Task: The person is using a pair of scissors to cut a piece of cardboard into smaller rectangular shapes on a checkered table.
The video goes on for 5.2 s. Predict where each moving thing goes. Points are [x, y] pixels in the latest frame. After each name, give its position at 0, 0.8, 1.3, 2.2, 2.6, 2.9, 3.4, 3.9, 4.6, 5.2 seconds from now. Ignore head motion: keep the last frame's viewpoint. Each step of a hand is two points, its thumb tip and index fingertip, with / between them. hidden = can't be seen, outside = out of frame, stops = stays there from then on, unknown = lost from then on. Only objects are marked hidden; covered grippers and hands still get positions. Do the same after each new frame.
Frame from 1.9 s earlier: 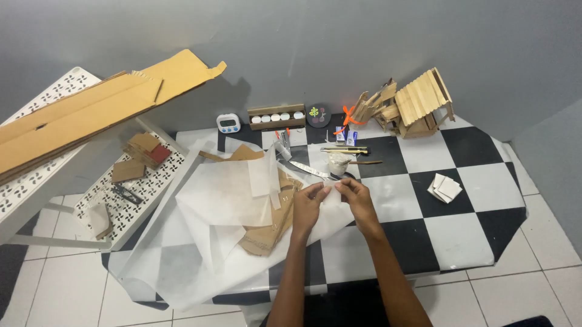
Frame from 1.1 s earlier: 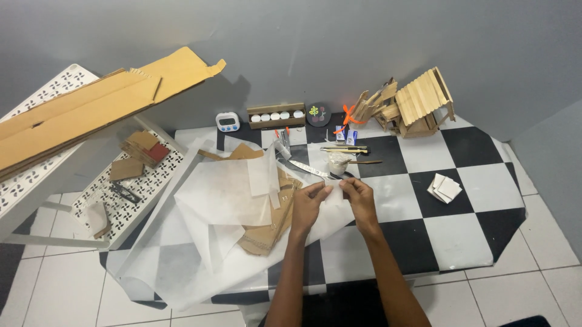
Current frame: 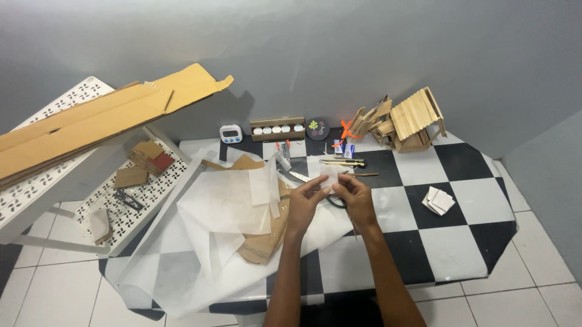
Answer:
small red and brown cardboard piece with white paper backing: [329, 178] [329, 185] [323, 183] [326, 198] [326, 197] [323, 194] [312, 185] [310, 176] [307, 185] [290, 109]
left hand: [331, 189]/[328, 174] [303, 182]/[306, 178] [322, 188]/[318, 180] [324, 190]/[308, 184] [324, 189]/[307, 182] [320, 187]/[306, 180] [300, 179]/[306, 179] [311, 183]/[305, 177] [314, 184]/[302, 180] [300, 108]/[290, 101]
right hand: [331, 185]/[333, 175] [334, 188]/[336, 182] [326, 190]/[328, 184] [331, 191]/[331, 190] [331, 190]/[330, 190] [328, 189]/[326, 189] [319, 186]/[315, 182] [315, 184]/[316, 178] [317, 188]/[316, 181] [334, 199]/[327, 190]

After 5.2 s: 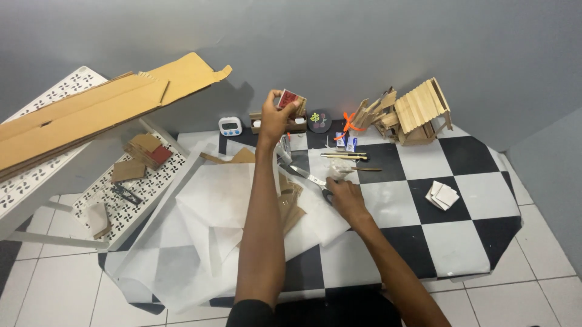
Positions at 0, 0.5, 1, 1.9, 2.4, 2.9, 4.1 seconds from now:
small red and brown cardboard piece with white paper backing: [291, 102] [293, 148] [299, 160] stops
left hand: [302, 101]/[291, 94] [304, 147]/[291, 144] [311, 159]/[300, 156] [315, 159]/[303, 157] [315, 159]/[304, 157] [314, 157]/[302, 157] [312, 161]/[309, 157]
right hand: [336, 194]/[329, 185] [320, 196]/[320, 174] [314, 206]/[310, 183] [319, 207]/[313, 185] [322, 207]/[316, 184] [323, 207]/[317, 186] [328, 202]/[319, 185]

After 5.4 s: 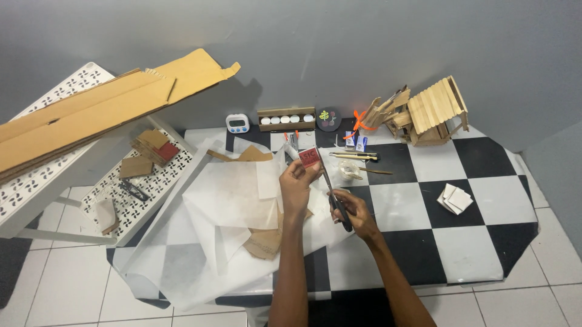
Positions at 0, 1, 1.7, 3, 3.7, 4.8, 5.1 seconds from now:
small red and brown cardboard piece with white paper backing: [310, 158] [321, 159] [323, 161] [302, 163] [305, 162] [310, 166] [309, 166]
left hand: [321, 165]/[314, 158] [331, 166]/[324, 156] [333, 167]/[326, 157] [312, 160]/[309, 159] [317, 160]/[313, 159] [321, 165]/[316, 165] [318, 161]/[318, 163]

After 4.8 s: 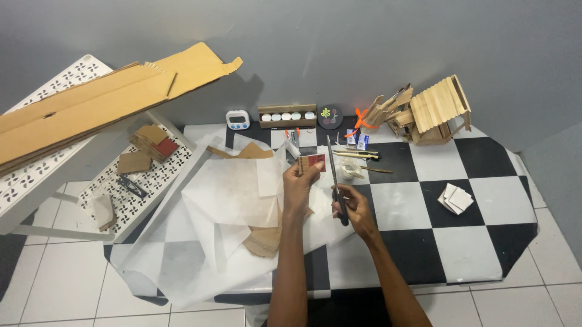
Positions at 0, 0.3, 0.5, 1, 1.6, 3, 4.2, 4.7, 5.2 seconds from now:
black-handled scissors: [336, 185] [336, 186] [336, 187] [332, 194] [331, 195] [340, 198] [339, 193] [337, 185] [325, 181]
small red and brown cardboard piece with white paper backing: [312, 164] [311, 165] [310, 165] [304, 159] [307, 159] [322, 166] [328, 164] [323, 161] [306, 163]
left hand: [324, 164]/[318, 164] [321, 160]/[320, 161] [320, 164]/[315, 161] [314, 162]/[312, 157] [317, 162]/[314, 158] [332, 173]/[331, 168] [338, 169]/[337, 165] [333, 167]/[332, 165] [305, 167]/[311, 159]
right hand: [334, 203]/[332, 188] [334, 204]/[330, 188] [334, 205]/[331, 189] [333, 212]/[326, 193] [332, 213]/[325, 195] [344, 220]/[337, 201] [341, 214]/[336, 197] [336, 202]/[336, 187] [332, 198]/[333, 187]

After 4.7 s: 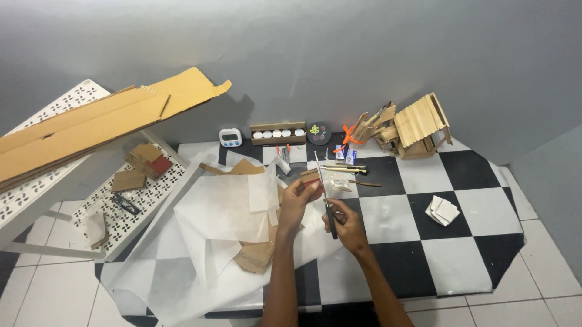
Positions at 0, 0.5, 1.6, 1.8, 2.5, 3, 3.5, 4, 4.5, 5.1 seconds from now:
black-handled scissors: [326, 201] [315, 196] stops
small red and brown cardboard piece with white paper backing: [310, 177] [293, 179] [296, 165] [292, 164] [312, 182] [318, 190] [305, 189] [305, 187] [312, 187] [316, 186]
left hand: [319, 183]/[318, 181] [293, 183]/[298, 175] [280, 174]/[266, 160] [274, 161]/[274, 154] [303, 184]/[300, 173] [308, 190]/[308, 188] [297, 190]/[294, 183] [299, 188]/[299, 183] [307, 190]/[294, 176] [312, 188]/[310, 187]
right hand: [324, 217]/[324, 202] [322, 213]/[322, 203] [301, 171]/[307, 170] [299, 167]/[300, 163] [321, 179]/[321, 170] [325, 187]/[324, 180] [315, 186]/[316, 176] [312, 181]/[314, 177] [315, 179]/[315, 183] [318, 194]/[322, 180]

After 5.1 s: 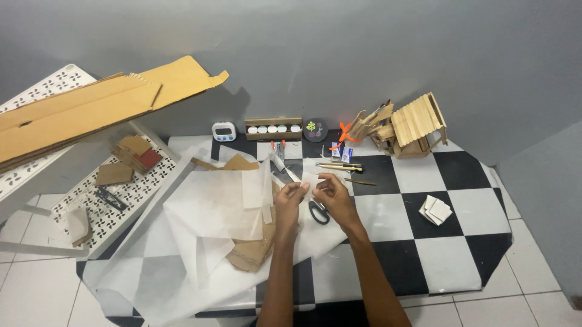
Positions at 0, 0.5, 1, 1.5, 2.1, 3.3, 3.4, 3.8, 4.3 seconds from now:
small red and brown cardboard piece with white paper backing: [311, 183] [382, 187] [436, 211] stops
large translucent white sheet: [202, 226] [202, 226] [202, 226] [202, 226] [202, 226] [200, 221] [199, 222] [196, 221] [189, 218]
pile of brown cardboard scraps: [256, 243] [256, 243] [256, 243] [256, 243] [256, 243] [266, 223] [265, 223] [266, 220] [263, 218]
left hand: [307, 185]/[304, 184] [382, 197]/[376, 184] [418, 225]/[426, 210] [422, 212]/[424, 203] [317, 200]/[313, 192] [273, 206]/[249, 191] [278, 211]/[253, 191] [272, 215]/[255, 187] [260, 207]/[242, 179]
right hand: [313, 192]/[317, 177] [384, 195]/[393, 181] [433, 225]/[448, 217] [414, 213]/[420, 204] [321, 196]/[319, 193] [279, 199]/[280, 195] [281, 200]/[277, 193] [278, 193]/[275, 185] [269, 204]/[276, 180]

